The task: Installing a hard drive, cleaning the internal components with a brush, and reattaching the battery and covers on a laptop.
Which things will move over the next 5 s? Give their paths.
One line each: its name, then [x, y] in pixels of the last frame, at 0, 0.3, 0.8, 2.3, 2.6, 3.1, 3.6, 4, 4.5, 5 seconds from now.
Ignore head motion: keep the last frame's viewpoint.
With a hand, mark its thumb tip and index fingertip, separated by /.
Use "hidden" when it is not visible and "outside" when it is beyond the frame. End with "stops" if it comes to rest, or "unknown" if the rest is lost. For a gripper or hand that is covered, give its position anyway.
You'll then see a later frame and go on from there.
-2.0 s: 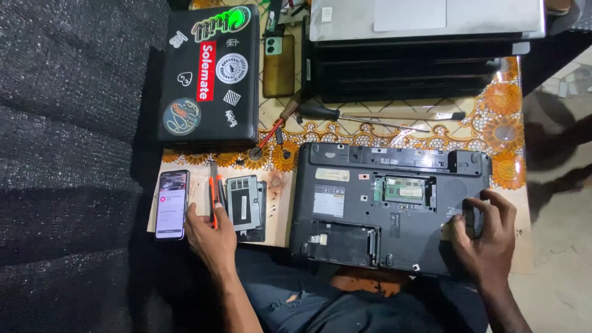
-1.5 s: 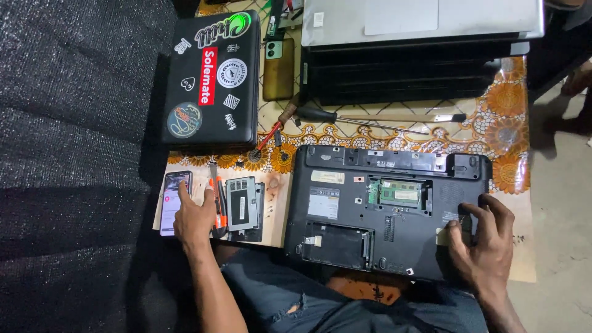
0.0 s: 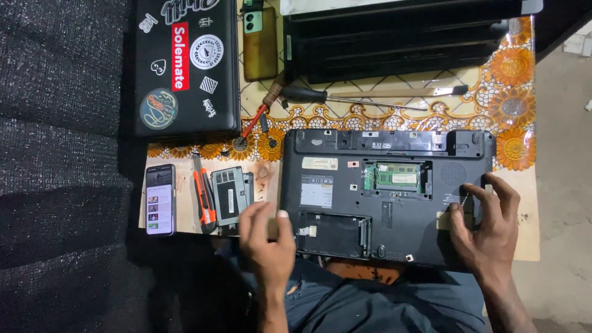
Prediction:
black laptop with open bottom bays: [388, 198] [386, 196] [384, 194] [377, 192] [378, 192] [377, 195] [379, 196] [381, 196] [383, 195] [384, 199]
left hand: [281, 213]/[275, 205] [323, 228]/[319, 214] [313, 237]/[305, 220] [381, 268]/[363, 230] [381, 267]/[363, 229] [379, 258]/[359, 223] [388, 257]/[362, 224] [389, 262]/[362, 221] [390, 264]/[361, 216] [388, 265]/[363, 222]
right hand: [453, 209]/[467, 187] [456, 207]/[468, 187] [455, 208]/[467, 187] [486, 274]/[495, 250] [486, 278]/[497, 252] [477, 260]/[494, 234] [488, 202]/[485, 193] [470, 201]/[488, 197] [468, 199]/[495, 204] [469, 205]/[494, 206]

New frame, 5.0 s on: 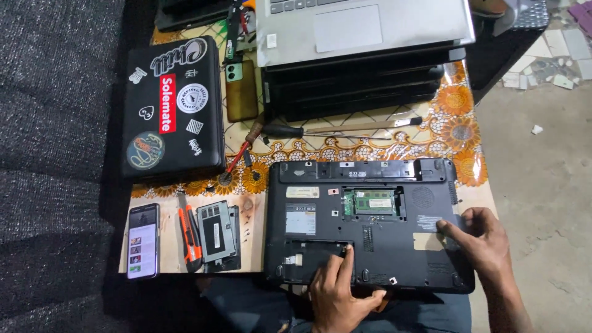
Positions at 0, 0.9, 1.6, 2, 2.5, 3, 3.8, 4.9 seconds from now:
silver optical drive: hidden hidden [272, 220] [270, 217] [268, 217] [259, 216] [249, 217] [169, 143]
left hand: [377, 289]/[349, 247] [270, 224]/[262, 210] [273, 218]/[274, 217] [271, 215]/[269, 201] [270, 210]/[263, 194] [249, 212]/[247, 195] [230, 213]/[224, 192] [164, 167]/[149, 175]
right hand: [441, 222]/[463, 222] [462, 244]/[476, 231] [460, 242]/[472, 229] stops

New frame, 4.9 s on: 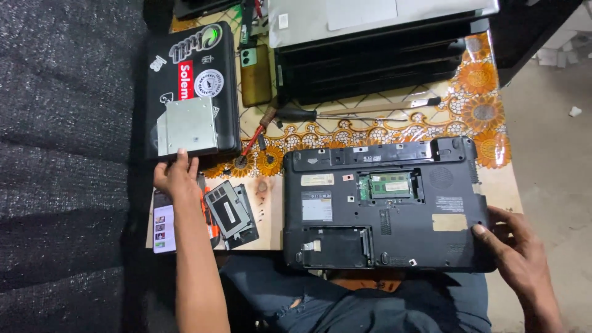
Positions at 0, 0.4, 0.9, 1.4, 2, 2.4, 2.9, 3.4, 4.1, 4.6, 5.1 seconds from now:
black laptop with open bottom bays: [387, 203] [384, 204] [388, 208] [390, 208] [388, 206] [388, 205] [381, 206] [370, 209] [361, 206] stops
left hand: [183, 151]/[170, 159] [192, 151]/[164, 160] [307, 249]/[276, 224] [312, 252]/[285, 227] [314, 255]/[287, 228] [314, 254]/[287, 228] [394, 283]/[386, 251] [450, 281]/[459, 246] [464, 281]/[499, 255] [473, 282]/[508, 266] [462, 288]/[503, 272]
right hand: [478, 227]/[485, 211] [477, 227]/[486, 211] [470, 256]/[494, 231] [457, 257]/[498, 245] [453, 284]/[498, 224] [451, 280]/[496, 224] [469, 276]/[495, 244] [480, 284]/[492, 261] [477, 279]/[489, 261] [483, 279]/[493, 270] [483, 279]/[494, 268]

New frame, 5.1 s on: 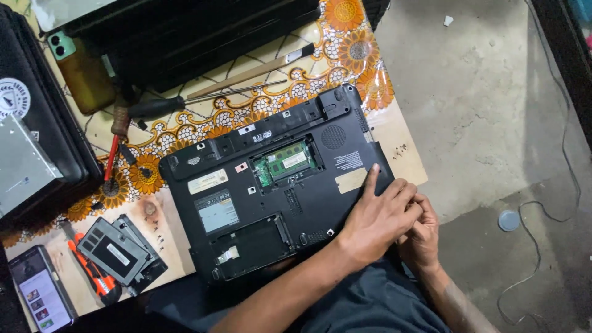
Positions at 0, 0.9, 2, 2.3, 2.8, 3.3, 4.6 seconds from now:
black laptop with open bottom bays: [279, 185] [284, 181] [288, 183] [284, 186] [296, 186] stops
long wooden-handled brush: [248, 75] [248, 75] [248, 75] [248, 75] [233, 65] [278, 107] [314, 107]
left hand: [383, 234]/[410, 208] [344, 244]/[383, 213] [361, 232]/[380, 213] [379, 291]/[382, 284] [211, 258]/[205, 244] [211, 249]/[201, 232] [213, 245]/[201, 229]
right hand: [400, 215]/[406, 201] [398, 215]/[404, 197] [400, 198]/[400, 188] [354, 142]/[346, 123] [278, 68]/[260, 55] [235, 127]/[240, 122] [299, 119]/[304, 113]

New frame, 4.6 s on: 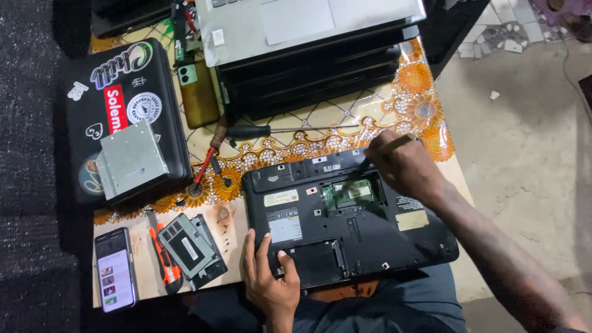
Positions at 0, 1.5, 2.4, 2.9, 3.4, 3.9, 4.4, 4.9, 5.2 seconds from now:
long wooden-handled brush: [388, 147] [413, 197] [408, 218] [379, 315] [383, 295] [353, 311] [330, 310] [343, 314] [338, 293]
left hand: [276, 253]/[269, 236] [276, 253]/[269, 237] [269, 254]/[269, 236] [260, 260]/[262, 238] [257, 258]/[262, 239] [256, 258]/[260, 240] [252, 260]/[262, 241] stops
right hand: [370, 155]/[376, 151] [364, 209]/[368, 206] [354, 221]/[354, 214] [359, 314]/[350, 304] [348, 275]/[342, 261] [313, 298]/[311, 293] [326, 319]/[293, 300] [312, 314]/[307, 312] [308, 285]/[301, 282]

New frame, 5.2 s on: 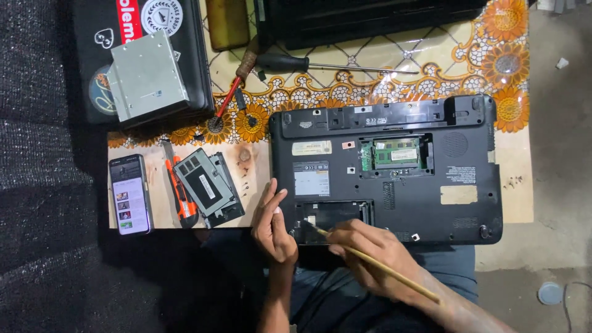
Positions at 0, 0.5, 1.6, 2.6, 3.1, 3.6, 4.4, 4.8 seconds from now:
long wooden-handled brush: [372, 262] [380, 275] [380, 286] [431, 262] [464, 257] [405, 274] [393, 270] [410, 289]
left hand: [274, 210]/[286, 192] [261, 228]/[282, 190] [263, 226]/[283, 191] [270, 218]/[282, 191] [275, 214]/[281, 191] stops
right hand: [339, 247]/[330, 243] [349, 251]/[335, 250] [346, 269]/[340, 271] [381, 245]/[367, 247] [405, 236]/[391, 241] [384, 259]/[374, 245] [380, 264]/[393, 267] [391, 289]/[373, 281]

